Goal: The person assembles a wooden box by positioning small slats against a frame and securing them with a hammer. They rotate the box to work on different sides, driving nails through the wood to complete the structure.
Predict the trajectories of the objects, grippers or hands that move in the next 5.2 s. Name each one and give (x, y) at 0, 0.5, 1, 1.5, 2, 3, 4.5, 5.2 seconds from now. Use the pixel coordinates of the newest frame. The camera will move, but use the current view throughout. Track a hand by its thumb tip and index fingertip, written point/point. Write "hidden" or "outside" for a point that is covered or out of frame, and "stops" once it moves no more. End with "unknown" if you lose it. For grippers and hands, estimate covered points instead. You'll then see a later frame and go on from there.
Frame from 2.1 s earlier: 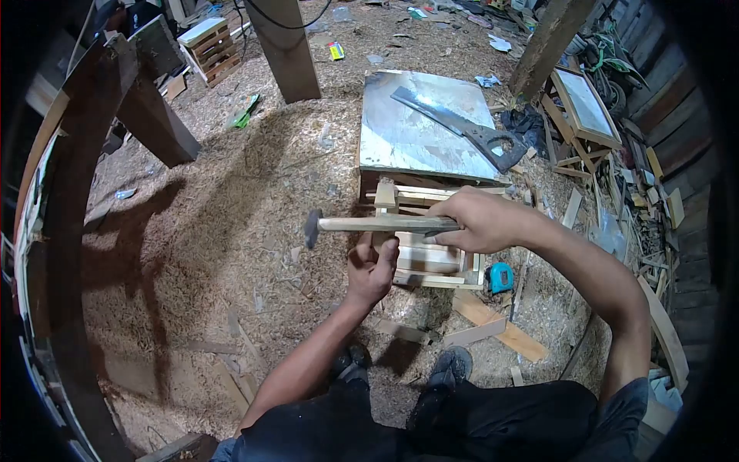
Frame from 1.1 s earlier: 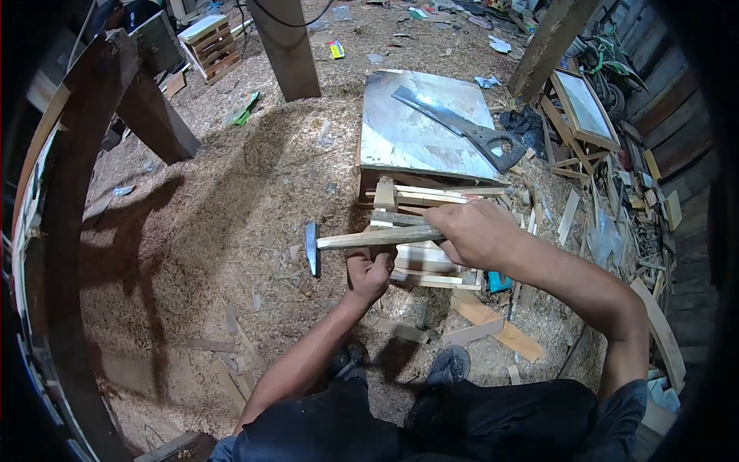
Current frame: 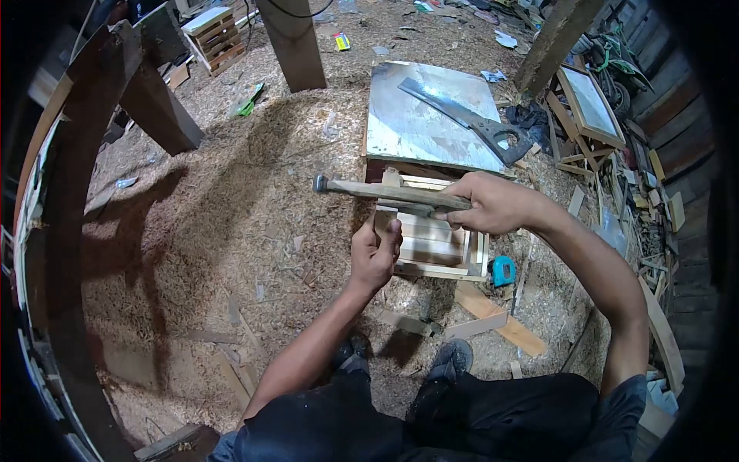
wooden-handled hammer: (379, 192) (389, 174) (530, 134) (510, 164) (508, 167) (561, 194) (529, 228) (531, 214)
wooden box frame: (431, 233) (433, 233) (435, 230) (435, 230) (435, 230) (435, 230) (435, 230) (430, 264)
thin gray wooden slat: (421, 209) (434, 209) (449, 207) (445, 208) (441, 209) (450, 204) (442, 205) (458, 232)
left hand: (395, 220)/(396, 232) (397, 220)/(398, 229) (384, 209)/(376, 179) (376, 198)/(387, 186) (393, 218)/(390, 186) (388, 210)/(385, 178) (348, 211)/(367, 209) (423, 327)/(420, 290)
right hand: (446, 221)/(441, 217) (455, 204)/(442, 193) (523, 195)/(513, 176) (499, 216)/(489, 200) (500, 217)/(489, 203) (533, 222)/(517, 211) (501, 250)/(499, 237) (508, 236)/(494, 229)

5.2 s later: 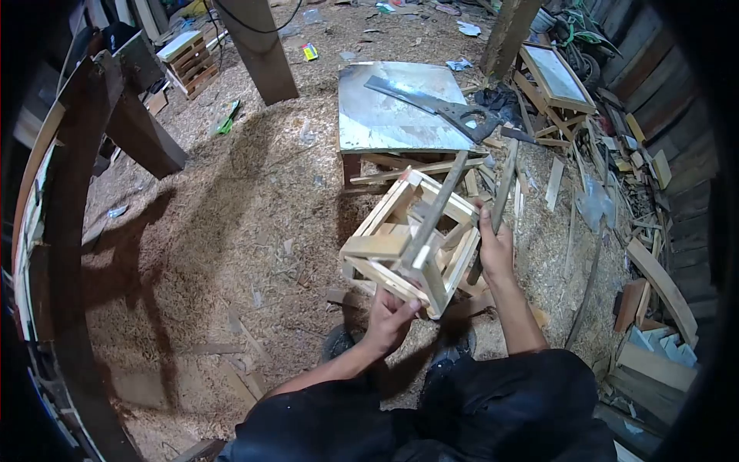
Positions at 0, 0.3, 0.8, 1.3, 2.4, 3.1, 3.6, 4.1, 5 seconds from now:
wooden-handled hammer: (505, 182) (516, 174) (467, 182) (469, 170) (511, 161) (482, 114) (460, 102) (482, 147) (470, 198)
wooden box frame: (412, 243) (369, 215) (363, 241) (384, 249) (401, 236) (393, 209) (387, 207) (389, 208) (396, 234)
thin gray wooden slat: (436, 210) (386, 166) (339, 174) (360, 224) (385, 189) (419, 134) (410, 125) (395, 124) (375, 143)
left hand: (415, 303)/(407, 270) (409, 271)/(388, 250) (434, 262)/(431, 270) (455, 364)/(480, 330) (417, 204)/(449, 173) (424, 143)/(430, 131) (413, 134)/(416, 127) (399, 118)/(390, 95) (327, 208)/(355, 215)
right hand: (485, 207)/(472, 203) (486, 206)/(475, 199) (444, 216)/(426, 209) (446, 197)/(433, 198) (458, 212)/(457, 206) (449, 142)/(444, 146) (431, 130)/(429, 135) (462, 174)/(455, 180) (456, 217)/(443, 218)

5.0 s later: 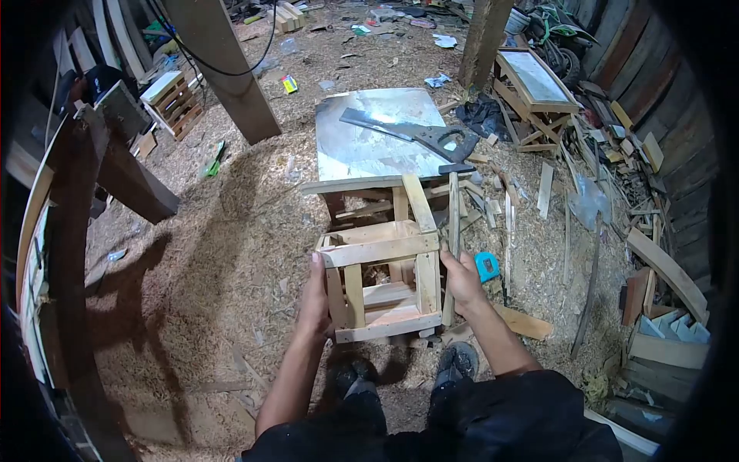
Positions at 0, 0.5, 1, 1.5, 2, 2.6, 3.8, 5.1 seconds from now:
wooden-handled hammer: (454, 225) (453, 232) (432, 197) (451, 197) (457, 205) (459, 212) (486, 206) (511, 201)
wooden box frame: (381, 271) (379, 282) (389, 297) (391, 306) (398, 302) (405, 300) (408, 245) (413, 243)
thin gray wooden slat: (352, 184) (349, 209) (353, 206) (383, 209) (410, 221) (421, 222) (419, 219) (430, 217)
left hand: (311, 254)/(341, 255) (319, 268)/(343, 270) (327, 308)/(343, 298) (391, 214)/(402, 182) (417, 230)/(416, 215) (425, 232)/(421, 220) (445, 228)/(445, 199) (451, 230)/(454, 204)
right hand: (442, 246)/(429, 249) (441, 252)/(430, 250) (423, 215)/(417, 230) (441, 234)/(432, 244) (445, 246)/(437, 244) (447, 254)/(442, 257) (458, 247)/(450, 238) (483, 231)/(474, 221)

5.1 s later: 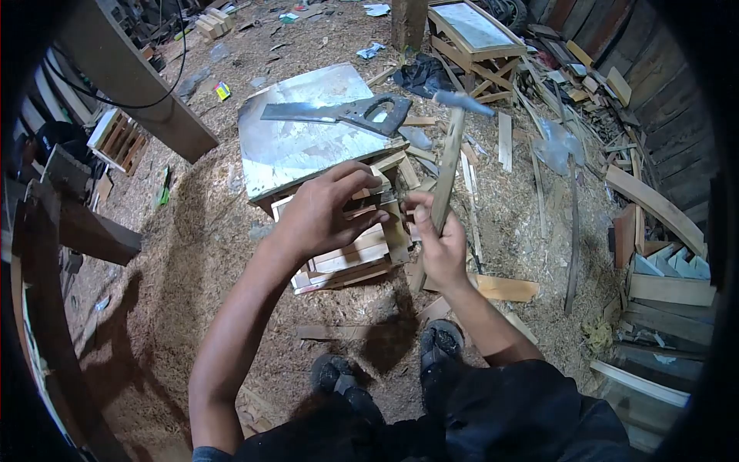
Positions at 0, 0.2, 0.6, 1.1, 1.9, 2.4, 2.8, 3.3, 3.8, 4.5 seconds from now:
wooden-handled hammer: (448, 167) (437, 139) (380, 143) (375, 144) (424, 174) (438, 175) (424, 140) (410, 146) (418, 144) (403, 145)
thin gray wooden slat: (356, 206) (358, 204) (358, 202) (355, 203) (358, 200) (345, 206) (326, 227) (337, 209) (324, 220) (321, 215)
left hand: (378, 217)/(376, 186) (380, 216)/(375, 187) (377, 215)/(367, 186) (373, 212)/(365, 184) (381, 213)/(373, 184) (371, 218)/(366, 181) (267, 249)/(253, 220) (282, 233)/(280, 215) (287, 240)/(276, 208) (288, 228)/(280, 218)
right hand: (417, 210)/(408, 200) (416, 180)/(404, 164) (389, 210)/(385, 174) (386, 207)/(386, 176) (400, 221)/(409, 197) (418, 211)/(422, 193) (395, 178)/(405, 172) (388, 177)/(394, 175) (388, 175)/(404, 174) (378, 211)/(387, 174)

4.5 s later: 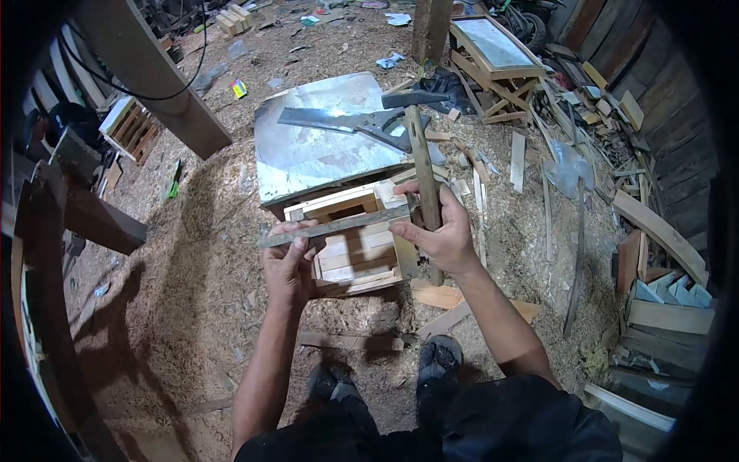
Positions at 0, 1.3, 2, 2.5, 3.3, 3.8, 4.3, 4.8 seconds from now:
wooden-handled hammer: (423, 164) (432, 170) (424, 181) (424, 183) (435, 193) (436, 191) (437, 192) (414, 170)
thin gray wooden slat: (335, 226) (391, 204) (392, 210) (393, 210) (400, 206) (397, 207) (345, 220) (343, 220)
left hand: (300, 238)/(292, 226) (357, 224)/(372, 198) (357, 232)/(377, 205) (358, 230)/(379, 202) (385, 229)/(380, 205) (395, 228)/(365, 217) (395, 228)/(368, 212) (393, 228)/(363, 216)
right hand: (393, 228)/(404, 191) (395, 222)/(414, 190) (407, 234)/(410, 222) (406, 233)/(409, 221) (410, 233)/(415, 229) (410, 234)/(414, 229) (410, 236)/(415, 229) (413, 227)/(407, 192)

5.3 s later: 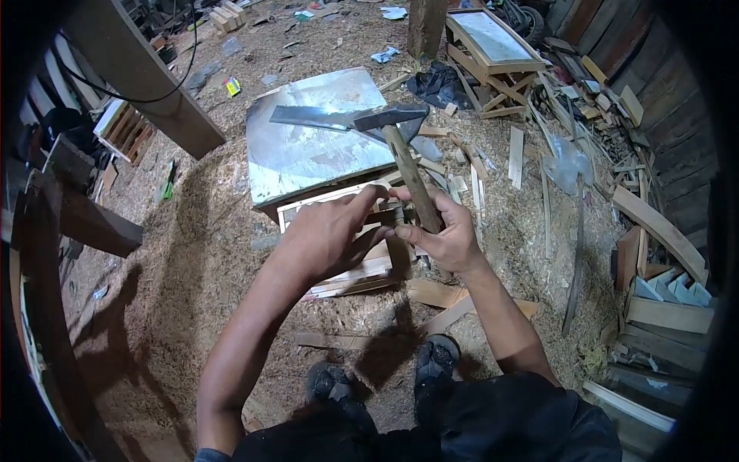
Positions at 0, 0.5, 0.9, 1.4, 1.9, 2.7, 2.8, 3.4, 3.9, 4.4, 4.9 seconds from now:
wooden-handled hammer: (406, 165) (411, 167) (412, 167) (404, 171) (401, 179) (402, 181) (401, 181) (399, 178) stops
thin gray wooden slat: (372, 218) (369, 219) (335, 226) (336, 227) (338, 226) (337, 227) (336, 228) (333, 226) stops
left hand: (383, 231)/(369, 204) (381, 228)/(377, 203) (364, 225)/(367, 211) (366, 225)/(371, 211) (367, 224)/(372, 210) (380, 236)/(390, 197) (380, 235)/(392, 197) (373, 236)/(385, 198) (387, 274)/(354, 241) (409, 246)/(392, 194) (410, 242)/(390, 196)

